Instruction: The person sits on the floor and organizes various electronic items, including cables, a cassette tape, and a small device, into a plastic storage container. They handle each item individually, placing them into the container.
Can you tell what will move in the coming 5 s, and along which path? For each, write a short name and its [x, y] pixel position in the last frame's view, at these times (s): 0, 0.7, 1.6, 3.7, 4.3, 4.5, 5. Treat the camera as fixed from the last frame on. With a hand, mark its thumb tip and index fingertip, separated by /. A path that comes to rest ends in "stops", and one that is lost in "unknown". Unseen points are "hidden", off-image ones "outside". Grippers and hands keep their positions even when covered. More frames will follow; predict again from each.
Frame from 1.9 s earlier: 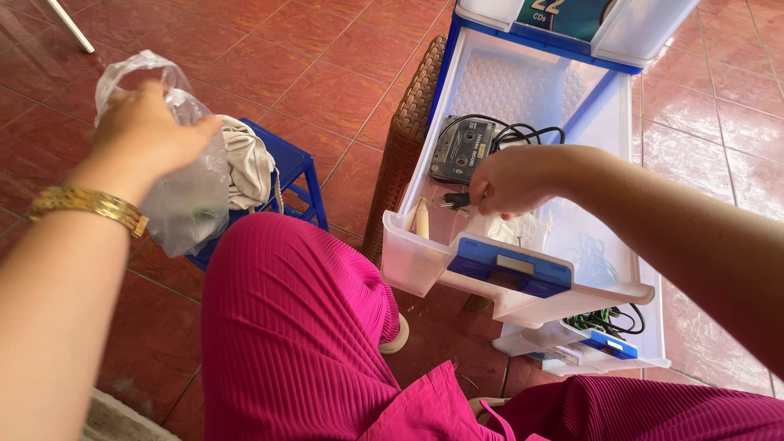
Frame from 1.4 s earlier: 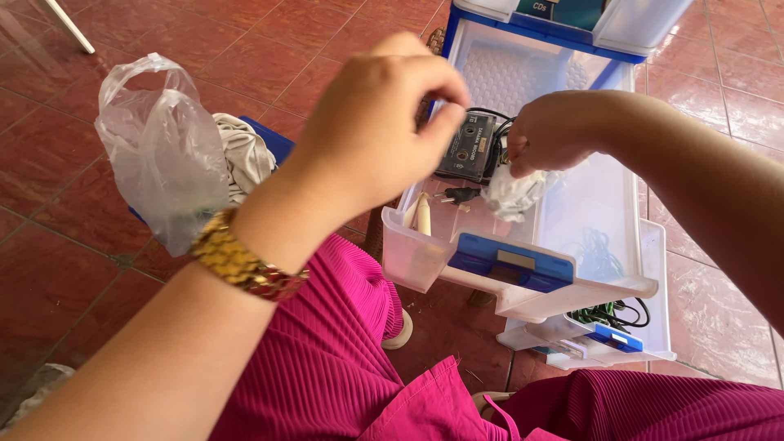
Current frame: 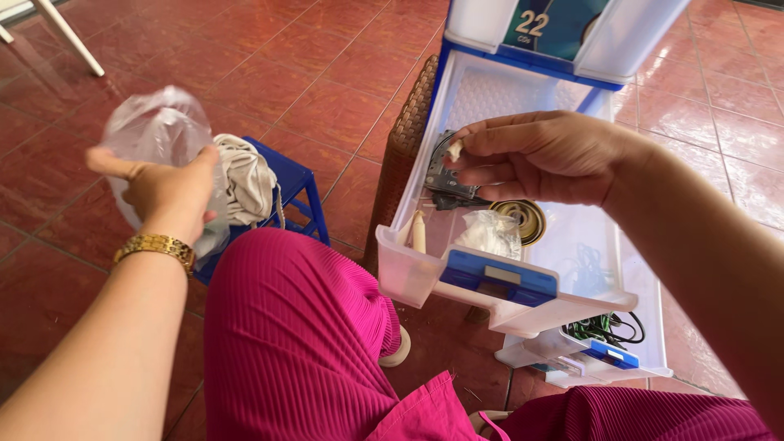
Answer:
translucent plastic carrier bag: [163, 145] [223, 122] [336, 202] hidden [183, 184] [181, 188] [173, 157]
left hand: [211, 154]/[113, 154] outside [307, 69]/[314, 51] unknown
right hand: [475, 138]/[459, 146] [484, 78]/[469, 93] [345, 134]/[341, 132] [401, 113]/[382, 98] [504, 92]/[488, 82] [513, 138]/[496, 125] [487, 241]/[472, 219]

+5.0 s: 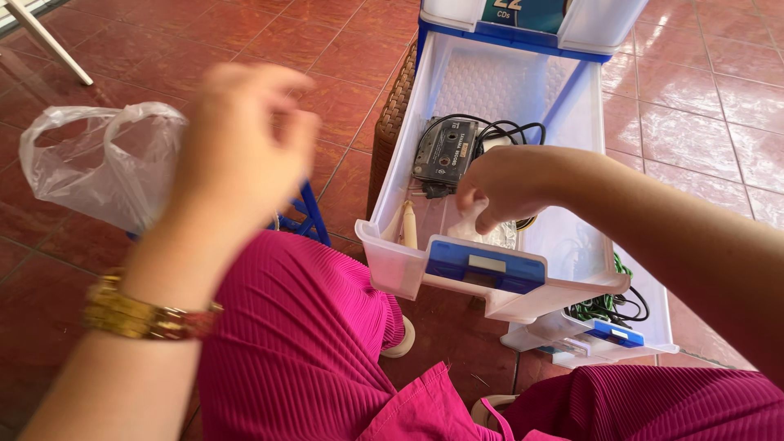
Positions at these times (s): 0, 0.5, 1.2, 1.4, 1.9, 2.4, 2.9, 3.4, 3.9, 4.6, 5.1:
small clear packet of metal parts: [483, 227] [540, 92] [505, 104] [503, 113] [547, 122] [582, 108] [584, 117] [542, 143] hidden hidden hidden
gray cassette tape: [446, 149] [446, 149] [446, 149] [446, 149] [446, 149] [446, 149] [446, 149] [446, 149] [446, 149] [480, 158] [497, 162]
short white candle: hidden hidden [416, 263] [416, 263] [416, 263] [505, 298] [480, 226] hidden hidden hidden hidden
left hand: [297, 117]/[291, 85] [490, 134]/[457, 116] [509, 119]/[476, 62] [511, 119]/[509, 81] [464, 209]/[466, 157] [482, 295]/[486, 283] [451, 239]/[455, 213] [463, 283]/[473, 272] [427, 229]/[425, 234] [467, 205]/[473, 210] [465, 181]/[468, 175]
right hand: [481, 230]/[466, 208] [550, 50]/[554, 65] [521, 135]/[513, 133] [525, 114]/[491, 93] [561, 117]/[554, 122] [576, 119]/[580, 120] [576, 126]/[579, 126] [538, 150]/[552, 119] [492, 280]/[486, 260] [468, 197]/[472, 184] [488, 150]/[496, 144]

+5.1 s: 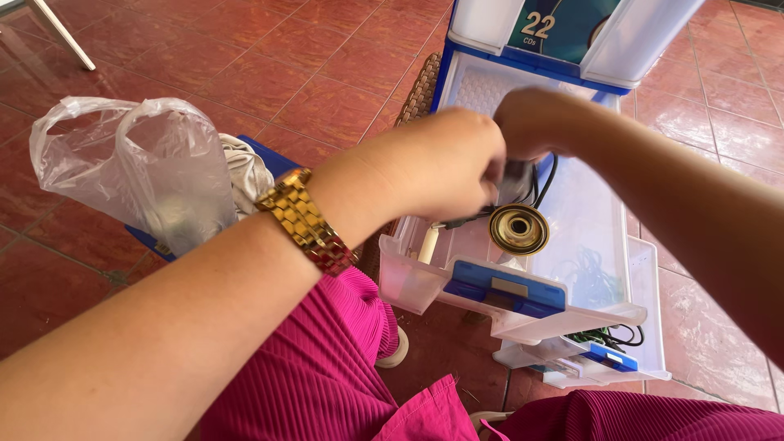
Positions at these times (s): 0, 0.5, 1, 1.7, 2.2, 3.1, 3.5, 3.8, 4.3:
gray cassette tape: [514, 178] [549, 148] [594, 135] [634, 112] [658, 89] [644, 119] [652, 105] [657, 99] [647, 111]
coiled black power cable: [533, 184] [533, 184] [533, 184] [535, 187] [568, 118] [533, 181] [541, 150] [513, 146] [503, 159]
round gold metal cap: [518, 229] [518, 229] [518, 229] [518, 229] [542, 171] [505, 215] [482, 251] stops
longer white candle: [517, 163] [517, 163] [503, 154] [487, 143] hidden hidden [443, 230] stops
left hand: [484, 195]/[486, 189] [508, 163]/[496, 144] [502, 163]/[496, 152] [478, 189]/[481, 164] [511, 109]/[504, 103] [477, 200]/[465, 195] [510, 170]/[510, 173] [495, 134]/[480, 112] [486, 142]/[489, 137]
right hand: [503, 164]/[511, 158] [555, 150]/[578, 148] [596, 138]/[610, 101] [642, 116]/[654, 76] [665, 101]/[684, 55] [649, 126]/[658, 83] [659, 114]/[675, 73] [665, 103]/[715, 55] [648, 115]/[663, 75]

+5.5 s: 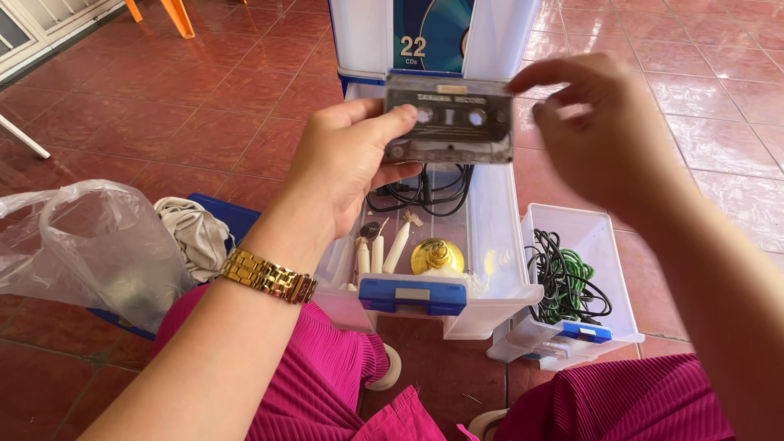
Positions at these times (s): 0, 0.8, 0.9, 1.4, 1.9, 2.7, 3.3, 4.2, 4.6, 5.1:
gray cassette tape: [448, 119] [413, 123] [413, 123] [416, 119] [406, 110] [408, 114] [414, 85] [416, 76] [408, 75] [420, 78]
left hand: [410, 112]/[420, 112] [394, 134]/[383, 122] [391, 131]/[381, 121] [392, 124]/[384, 112] [380, 111]/[372, 101] [382, 117]/[374, 107] [377, 104]/[390, 98] [396, 104]/[372, 89] [390, 101]/[384, 87] [401, 103]/[380, 90]
right hand: [536, 114]/[515, 89] [465, 133]/[452, 105] [466, 135]/[456, 105] [445, 166]/[448, 113] [456, 161]/[445, 104] [452, 157]/[438, 106] [465, 103]/[463, 104] [458, 96]/[443, 107] [474, 99]/[459, 111] [459, 99]/[456, 103]

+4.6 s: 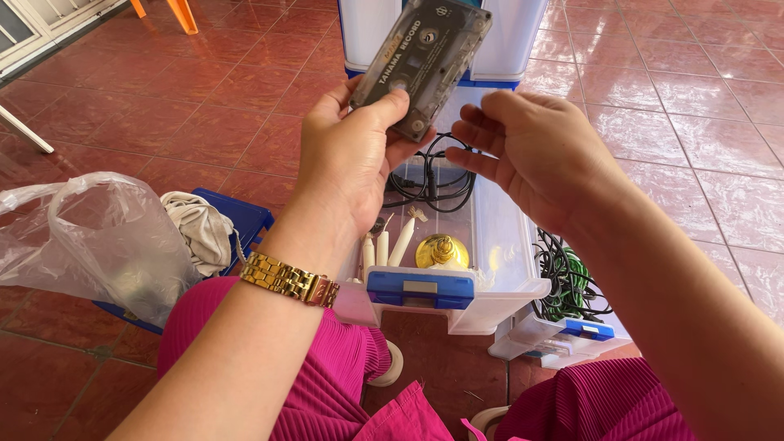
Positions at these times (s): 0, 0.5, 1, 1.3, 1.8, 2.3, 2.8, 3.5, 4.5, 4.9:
gray cassette tape: [420, 64] [432, 67] [339, 40] [150, 56] [389, 39] [425, 52] [289, 42] [446, 23] [437, 105] [453, 114]
left hand: [402, 89]/[396, 77] [413, 92]/[392, 79] [328, 75]/[302, 55] [154, 85]/[93, 63] [362, 56]/[333, 22] [392, 71]/[370, 40] [271, 61]/[241, 21] [400, 8]/outside [400, 110]/[390, 71] [432, 120]/[420, 85]
right hand: [486, 90]/[470, 101] [471, 89]/[467, 93] [558, 111]/[543, 121] [719, 182]/[707, 193] [583, 97]/[574, 78] [527, 136]/[503, 152] [724, 192]/[702, 194] [604, 90]/[582, 70] [573, 140]/[560, 100] [495, 157]/[476, 107]

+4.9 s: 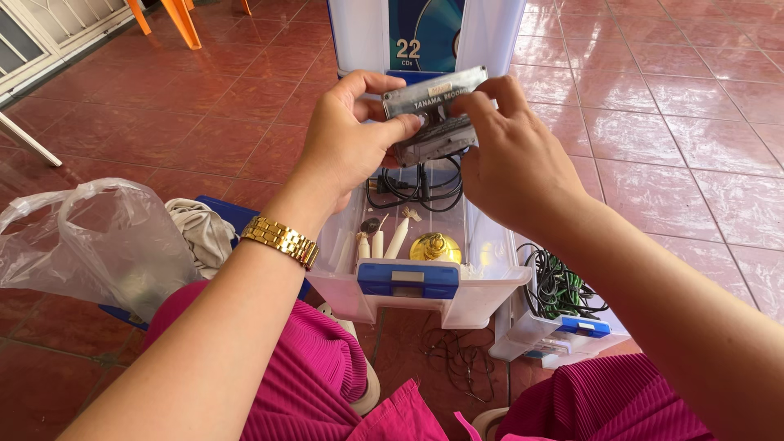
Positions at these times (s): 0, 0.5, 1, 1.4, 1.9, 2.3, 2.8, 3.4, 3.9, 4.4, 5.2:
gray cassette tape: [437, 115] [430, 96] [432, 76] [408, 85] [419, 94] [403, 99] [411, 126] [403, 124] [414, 126] [407, 129] [405, 126]
left hand: [417, 121]/[405, 89] [408, 105]/[394, 73] [411, 109]/[407, 72] [390, 116]/[380, 87] [402, 123]/[395, 92] [395, 131]/[377, 111] [401, 116]/[415, 112] [405, 130]/[404, 115] [416, 134]/[419, 98] [403, 128]/[398, 95] [393, 114]/[385, 74]
right hand: [479, 155]/[458, 107] [493, 139]/[471, 77] [466, 131]/[456, 68] [460, 123]/[449, 73] [472, 139]/[442, 76] [450, 137]/[446, 78] [466, 140]/[417, 94] [441, 147]/[427, 95] [441, 160]/[416, 107] [454, 146]/[421, 96] [437, 169]/[425, 99]

